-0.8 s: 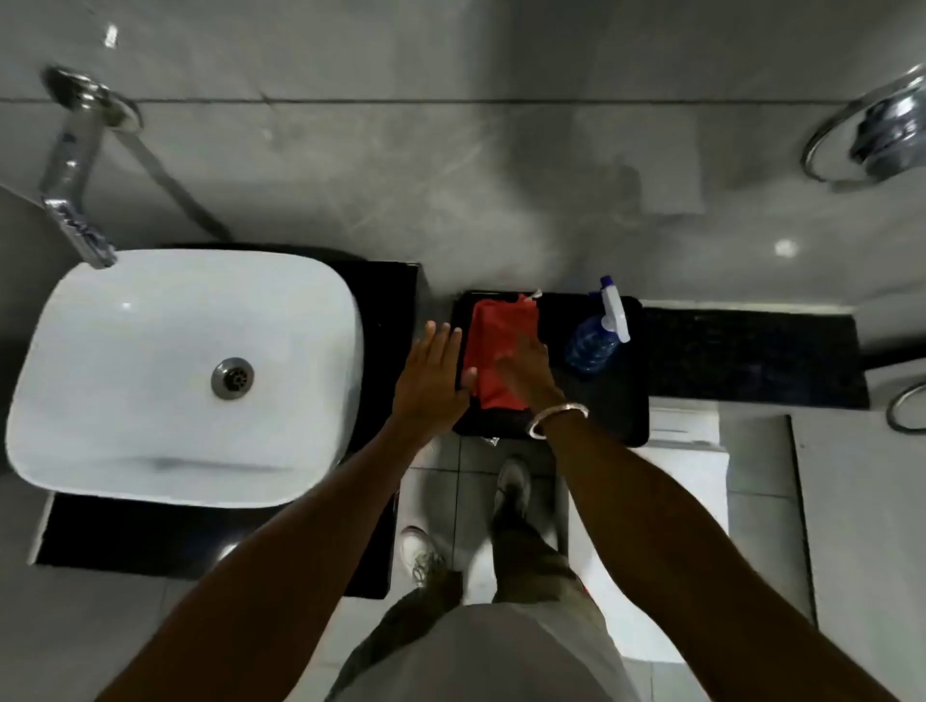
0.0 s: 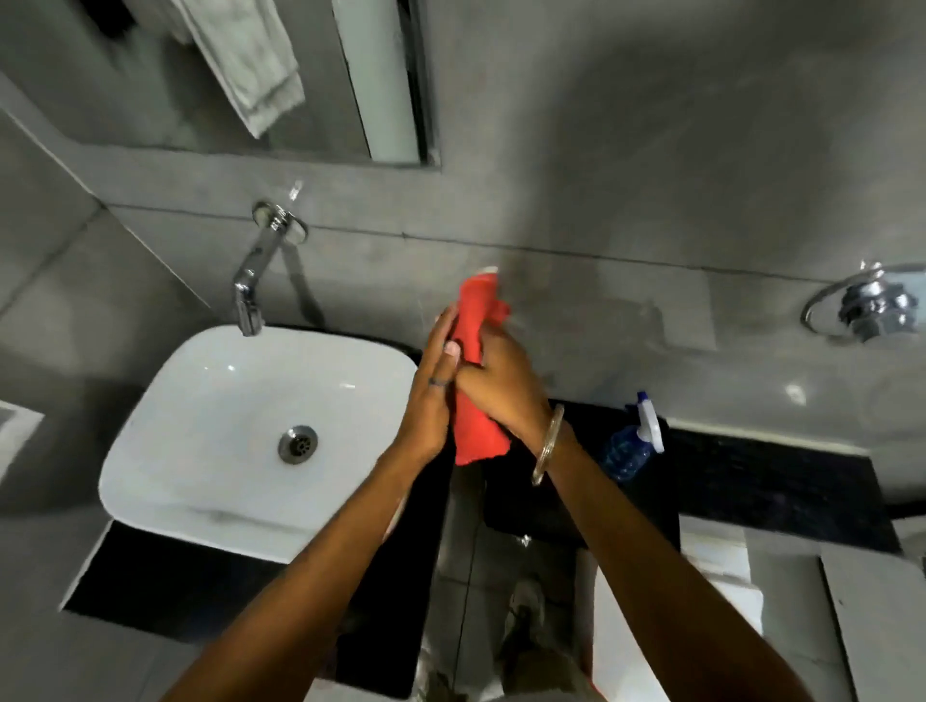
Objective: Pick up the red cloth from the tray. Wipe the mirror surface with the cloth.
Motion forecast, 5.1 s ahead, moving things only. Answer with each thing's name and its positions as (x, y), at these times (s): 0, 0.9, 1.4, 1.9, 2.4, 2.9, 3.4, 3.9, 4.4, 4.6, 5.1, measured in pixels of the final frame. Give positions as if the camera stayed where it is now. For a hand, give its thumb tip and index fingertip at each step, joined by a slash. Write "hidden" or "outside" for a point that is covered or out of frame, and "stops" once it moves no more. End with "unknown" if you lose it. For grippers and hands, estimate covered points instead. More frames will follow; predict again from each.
red cloth: (479, 369) hidden hidden hidden hidden hidden outside (370, 104) outside outside hidden

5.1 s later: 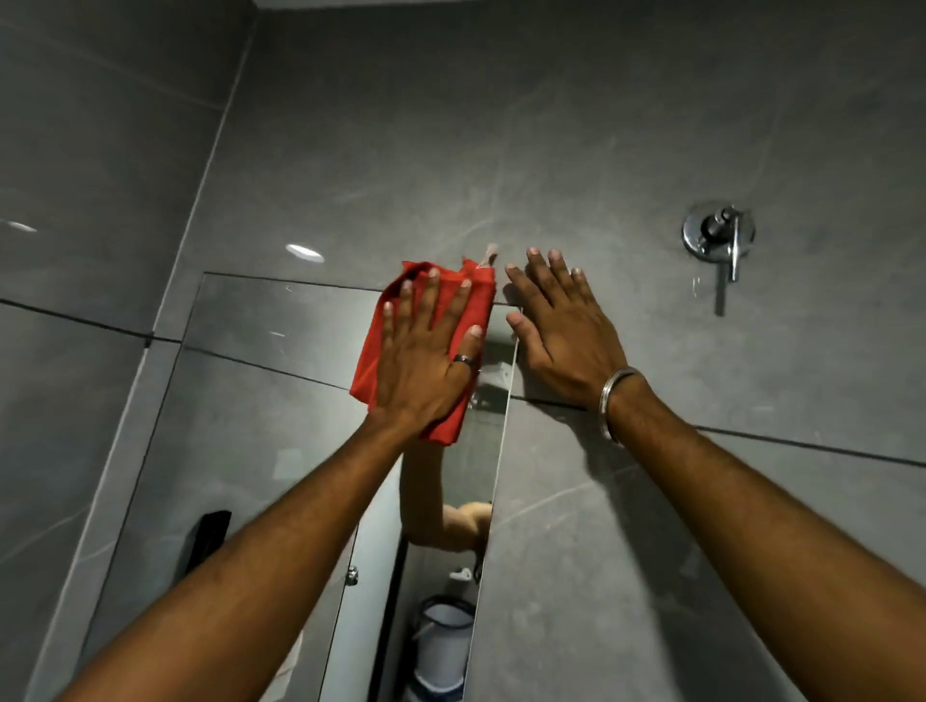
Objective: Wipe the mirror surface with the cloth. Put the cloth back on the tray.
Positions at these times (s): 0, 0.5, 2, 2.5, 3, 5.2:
red cloth: (425, 347) (309, 344) (143, 579) outside outside outside
left hand: (473, 333)/(455, 279) (349, 320)/(322, 271) (179, 556)/(161, 508) outside/(137, 659) outside unknown
right hand: (512, 313)/(513, 261) (382, 277)/(369, 240) (232, 534)/(230, 459) (246, 700)/(245, 608) (389, 691)/(395, 599) outside

